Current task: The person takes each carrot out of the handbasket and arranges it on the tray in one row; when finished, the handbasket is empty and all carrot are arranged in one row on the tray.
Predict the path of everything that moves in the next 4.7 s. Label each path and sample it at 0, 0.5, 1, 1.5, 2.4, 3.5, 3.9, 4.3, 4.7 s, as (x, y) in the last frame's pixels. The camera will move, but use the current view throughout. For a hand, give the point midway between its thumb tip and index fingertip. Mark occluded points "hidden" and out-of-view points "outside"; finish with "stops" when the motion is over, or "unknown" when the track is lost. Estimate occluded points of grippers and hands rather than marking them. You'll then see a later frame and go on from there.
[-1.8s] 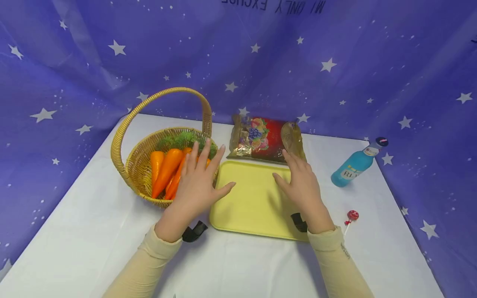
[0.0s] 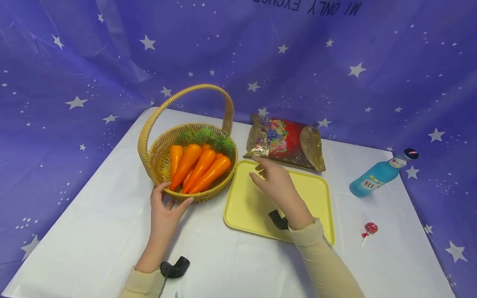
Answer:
orange toy carrot: (212, 174) (212, 174) (204, 177) (208, 170) (250, 168) (242, 202) (241, 203) (243, 202) (252, 197)
right hand: (250, 166) (221, 157) (209, 161) (203, 154) (242, 153) (231, 185) (230, 184) (238, 174) (219, 155)

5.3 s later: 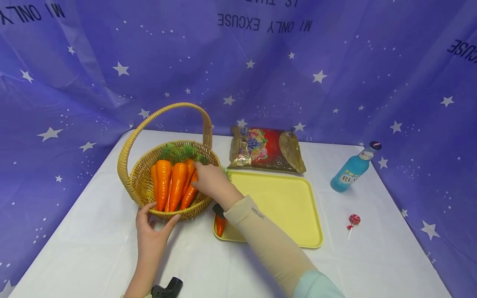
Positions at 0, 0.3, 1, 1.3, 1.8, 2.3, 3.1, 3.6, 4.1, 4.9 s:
orange toy carrot: (191, 191) (189, 194) (193, 192) (193, 191) (193, 181) (197, 169) (242, 201) (238, 212) (234, 212) (237, 194)
right hand: (191, 174) (190, 178) (186, 176) (187, 177) (184, 170) (190, 158) (239, 188) (233, 197) (230, 197) (216, 170)

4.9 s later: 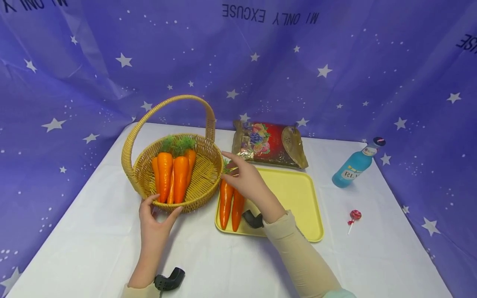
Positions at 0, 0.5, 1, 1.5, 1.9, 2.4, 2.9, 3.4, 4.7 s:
orange toy carrot: (180, 177) (180, 177) (181, 177) (175, 177) (176, 177) (181, 172) (190, 165) (221, 172) (254, 203)
right hand: (219, 165) (191, 162) (182, 163) (173, 164) (174, 163) (180, 159) (191, 150) (223, 156) (255, 191)

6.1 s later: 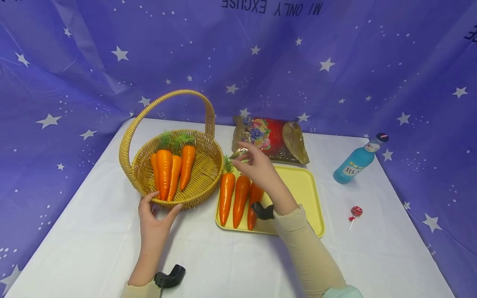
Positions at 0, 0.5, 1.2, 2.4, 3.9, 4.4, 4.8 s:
orange toy carrot: (187, 166) (187, 166) (185, 164) (187, 164) (265, 179) (277, 200) (271, 202)
right hand: (232, 152) (195, 147) (185, 155) (184, 156) (268, 170) (277, 191) (270, 193)

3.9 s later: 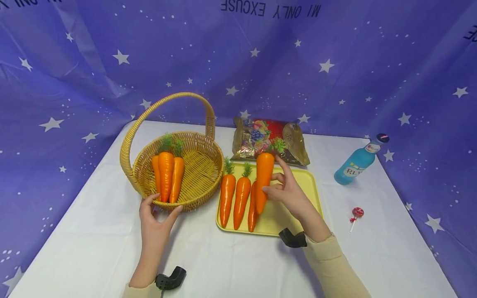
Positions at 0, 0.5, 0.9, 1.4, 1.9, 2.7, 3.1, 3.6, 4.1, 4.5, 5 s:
orange toy carrot: (263, 180) (275, 201) (270, 202) (269, 203) (272, 199) stops
right hand: (268, 171) (277, 192) (270, 194) (270, 195) (261, 182) (200, 166) (177, 168) (166, 168) (162, 164) (161, 167) (166, 161)

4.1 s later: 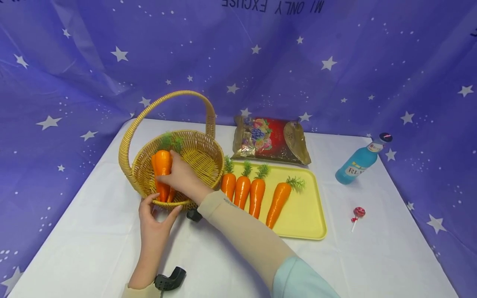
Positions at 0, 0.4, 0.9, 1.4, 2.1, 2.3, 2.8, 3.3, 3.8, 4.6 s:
orange toy carrot: (163, 172) (160, 172) (165, 167) (170, 163) (241, 175) (270, 179) (306, 205) (288, 203) (285, 203) (287, 197)
right hand: (162, 163) (160, 166) (166, 160) (171, 156) (244, 167) (274, 175) (310, 202) (291, 199) (288, 196) (232, 166)

